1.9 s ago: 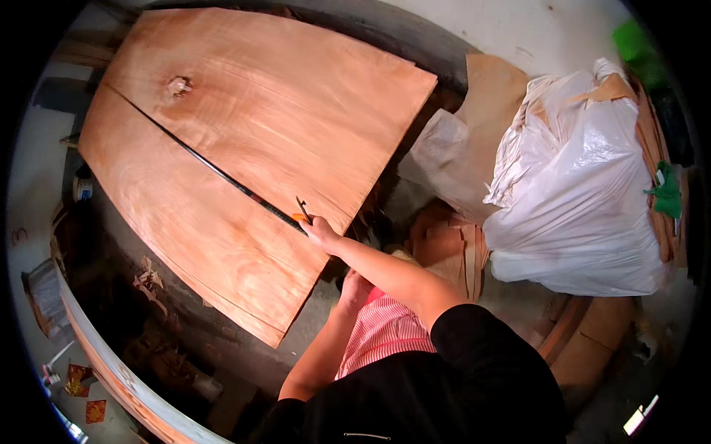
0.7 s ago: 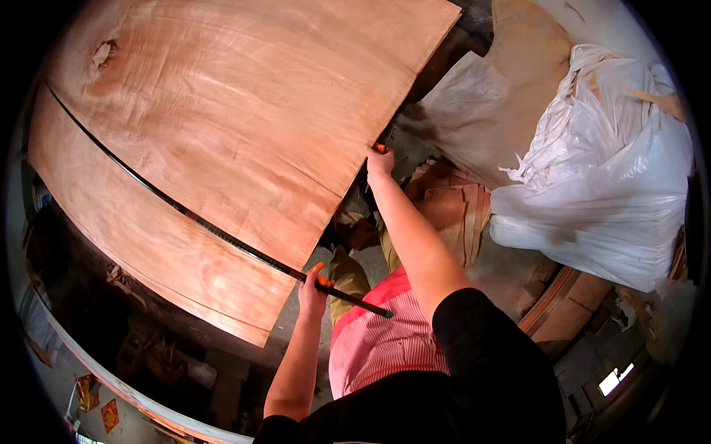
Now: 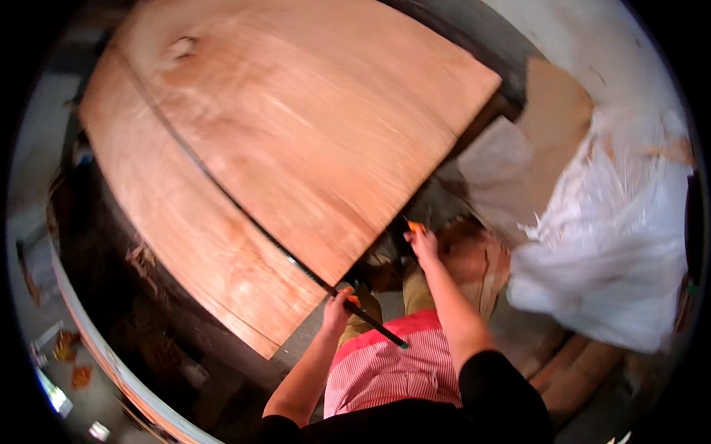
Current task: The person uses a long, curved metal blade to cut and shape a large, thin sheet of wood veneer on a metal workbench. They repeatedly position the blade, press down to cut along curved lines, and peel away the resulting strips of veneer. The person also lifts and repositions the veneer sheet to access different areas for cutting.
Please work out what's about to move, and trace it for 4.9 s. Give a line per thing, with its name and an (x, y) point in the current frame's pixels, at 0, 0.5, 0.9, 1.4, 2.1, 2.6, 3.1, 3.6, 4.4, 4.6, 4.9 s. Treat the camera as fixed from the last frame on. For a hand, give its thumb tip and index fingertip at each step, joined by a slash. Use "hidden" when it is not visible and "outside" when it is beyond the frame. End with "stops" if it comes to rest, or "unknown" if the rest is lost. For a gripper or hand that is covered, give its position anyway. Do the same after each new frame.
long thin black rod: (231, 200) (192, 209) (166, 232) (154, 260) (130, 248) (98, 136) stops
flat black knife: (423, 230) hidden hidden hidden hidden hidden (143, 269) (98, 291) (105, 278) (107, 281) (117, 272)
ring-shaped veneer scrap: hidden hidden (108, 367) (108, 367) (108, 367) (108, 367) (108, 367) (111, 362) (123, 329) (125, 330) (133, 330)
ring-shaped veneer scrap: hidden hidden (107, 358) (107, 358) (107, 358) (107, 358) (107, 358) (107, 358) (100, 332) (100, 331) (103, 322)
left hand: (344, 290)/(350, 290) (326, 315)/(333, 315) (273, 370)/(278, 365) (272, 405)/(273, 398) (224, 411)/(227, 407) (170, 379)/(171, 374) (131, 368)/(133, 369) (113, 360)/(117, 370) (107, 340)/(104, 337) stops
right hand: (417, 225)/(411, 225) (367, 352)/(372, 345) (369, 347)/(379, 334) (358, 357)/(368, 345) (282, 354)/(288, 350) (202, 319)/(206, 316) (141, 272)/(145, 270) (101, 297)/(103, 294) (109, 283)/(111, 281) (110, 287)/(112, 285) (120, 280)/(123, 277)

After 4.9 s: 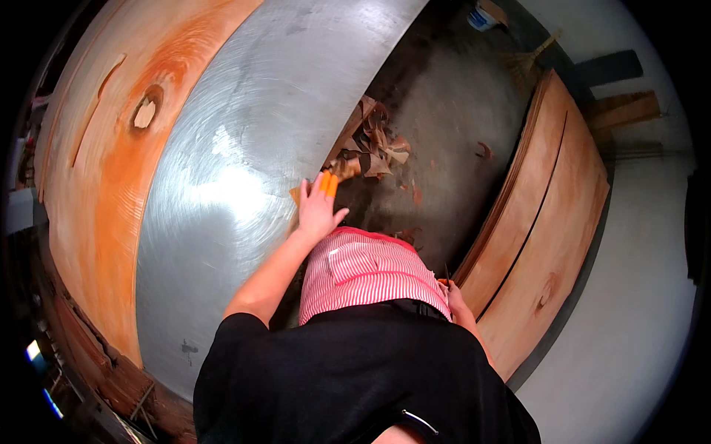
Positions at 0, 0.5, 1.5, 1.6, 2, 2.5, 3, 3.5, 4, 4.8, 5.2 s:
flat black knife: (448, 277) (445, 285) (455, 272) (464, 269) (488, 283) (500, 294) (529, 291) (532, 293) (528, 300) (509, 316) (451, 290)
ring-shaped veneer scrap: (300, 195) (388, 184) (388, 184) (388, 184) hidden hidden hidden hidden hidden hidden hidden
ring-shaped veneer scrap: (347, 168) (362, 167) (383, 166) (383, 166) hidden hidden hidden hidden hidden hidden hidden
curved veneer knot offcut: (544, 294) (544, 294) (544, 294) (544, 294) (544, 294) (544, 294) (544, 294) (545, 293) (542, 294) (526, 306) (475, 280)
left hand: (343, 210)/(330, 179) (313, 253)/(300, 224) (367, 218)/(360, 204) (375, 211)/(366, 200) (427, 184)/(417, 178) (511, 185)/(505, 179) (513, 214)/(511, 205) (512, 217)/(511, 207) (513, 217)/(511, 208) (509, 214)/(508, 207) (519, 201)/(519, 198)
right hand: (440, 283)/(438, 281) (438, 288)/(435, 286) (455, 275)/(451, 275) (464, 269)/(460, 270) (487, 281)/(483, 281) (500, 295)/(497, 294) (529, 293)/(530, 293) (531, 292)/(532, 295) (527, 298)/(530, 305) (512, 313)/(506, 314) (453, 286)/(446, 286)

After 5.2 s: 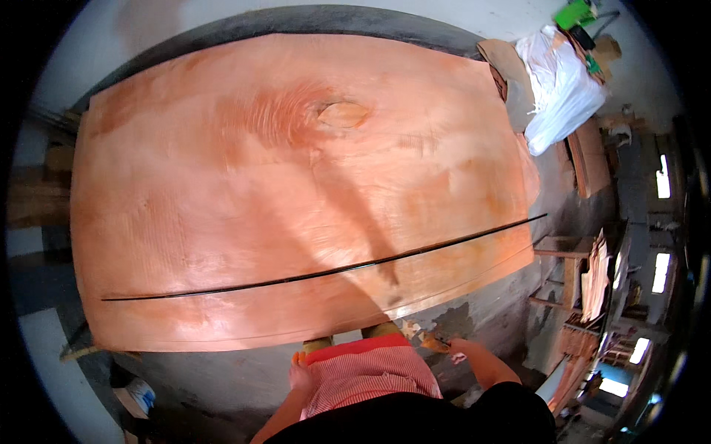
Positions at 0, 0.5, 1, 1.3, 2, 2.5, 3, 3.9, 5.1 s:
flat black knife: (447, 344) (419, 319) (443, 324) (426, 299) (457, 265) (458, 267) (458, 267) (457, 269) (422, 357)
left hand: (316, 366)/(303, 354) (303, 342)/(287, 329) (332, 297)/(321, 283) (317, 259)/(307, 245) (366, 126)/(355, 109) (363, 125)/(357, 108) (371, 134)/(360, 115) (378, 199)/(382, 182) (348, 393)/(345, 374)
right hand: (446, 354)/(447, 354) (416, 325)/(413, 322) (441, 329)/(439, 327) (425, 299)/(425, 293) (457, 266)/(467, 262) (458, 266)/(468, 263) (459, 266)/(468, 263) (460, 268)/(464, 267) (422, 356)/(418, 359)

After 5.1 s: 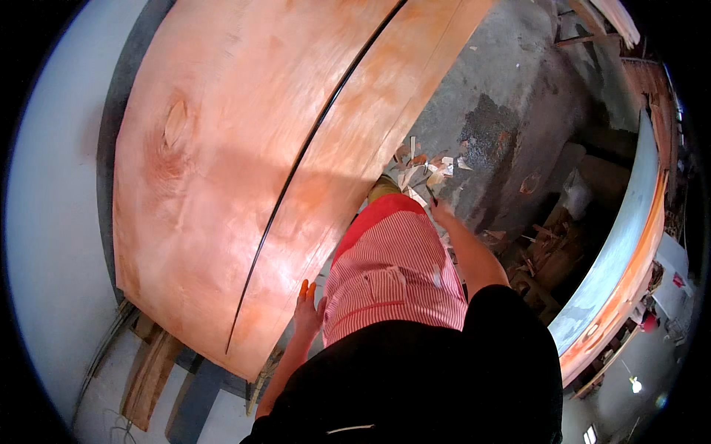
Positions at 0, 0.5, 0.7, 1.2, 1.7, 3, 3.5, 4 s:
flat black knife: (433, 200) (449, 245) (462, 256) (498, 267) (528, 277) (566, 322) (568, 324) (573, 323)
large orange veneer sheet with knot hole: (633, 289) (633, 289) (633, 289) (633, 289) (633, 289) (631, 337) (628, 330) (627, 323)
left hand: (324, 301)/(311, 285) (309, 296)/(304, 284) (330, 296)/(319, 282) (332, 272)/(322, 260) (471, 203)/(462, 186) (631, 263)/(621, 261) (632, 258)/(627, 261) (628, 262)/(622, 263)
right hand: (429, 200)/(432, 204) (443, 245)/(442, 247) (453, 261)/(451, 262) (478, 245)/(475, 243) (522, 282)/(524, 276) (570, 318)/(569, 313) (572, 320)/(571, 314) (577, 318)/(576, 313)

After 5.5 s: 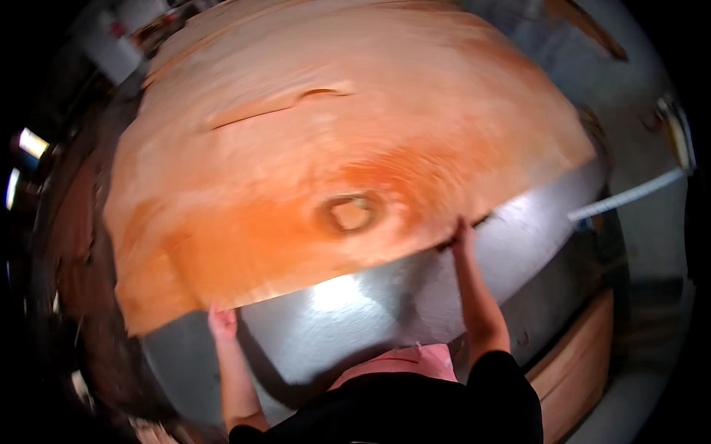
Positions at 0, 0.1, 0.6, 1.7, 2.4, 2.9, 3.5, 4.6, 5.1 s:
flat black knife: (464, 231) (493, 241) (515, 267) (315, 126) (479, 256) (510, 233) (509, 230) (457, 291) (383, 306)
large orange veneer sheet with knot hole: (311, 128) (305, 122) (302, 166) (317, 170) stops
small pale veneer sheet with cutout: (280, 103) (280, 103) (280, 103) (280, 117) (372, 203) (415, 220) (413, 220) (422, 226) (420, 227)
left hand: (214, 302)/(220, 296) (230, 299)/(237, 294) (280, 363)/(288, 365) (263, 306)/(241, 289) (249, 293)/(232, 276) (335, 303)/(333, 293) (350, 294)/(348, 295) (366, 306)/(349, 293) (354, 311)/(340, 297)
right hand: (461, 215)/(459, 223) (490, 224)/(482, 221) (510, 251)/(508, 255) (302, 114)/(300, 120) (459, 234)/(435, 231) (503, 217)/(494, 224) (502, 221)/(494, 213) (442, 291)/(448, 296) (401, 318)/(402, 312)

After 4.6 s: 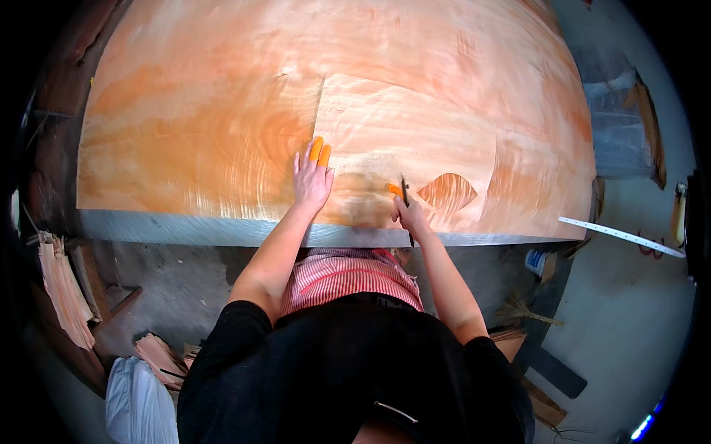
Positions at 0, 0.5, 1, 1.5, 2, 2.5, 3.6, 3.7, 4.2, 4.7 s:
flat black knife: (407, 205) (340, 185) (411, 185) (359, 149) (386, 148) (407, 199) (445, 117) (443, 117) (476, 185) (477, 244)
small pale veneer sheet with cutout: (400, 150) (398, 148) (394, 150) (390, 153) (397, 149) (399, 152) (394, 151) (394, 152) (408, 161) (402, 200)
right hand: (395, 198)/(396, 207) (351, 202)/(351, 201) (432, 189)/(428, 187) (366, 148)/(370, 144) (398, 150)/(395, 150) (415, 212)/(414, 204) (441, 123)/(453, 126) (441, 122)/(451, 124) (477, 185)/(475, 169) (477, 248)/(484, 237)

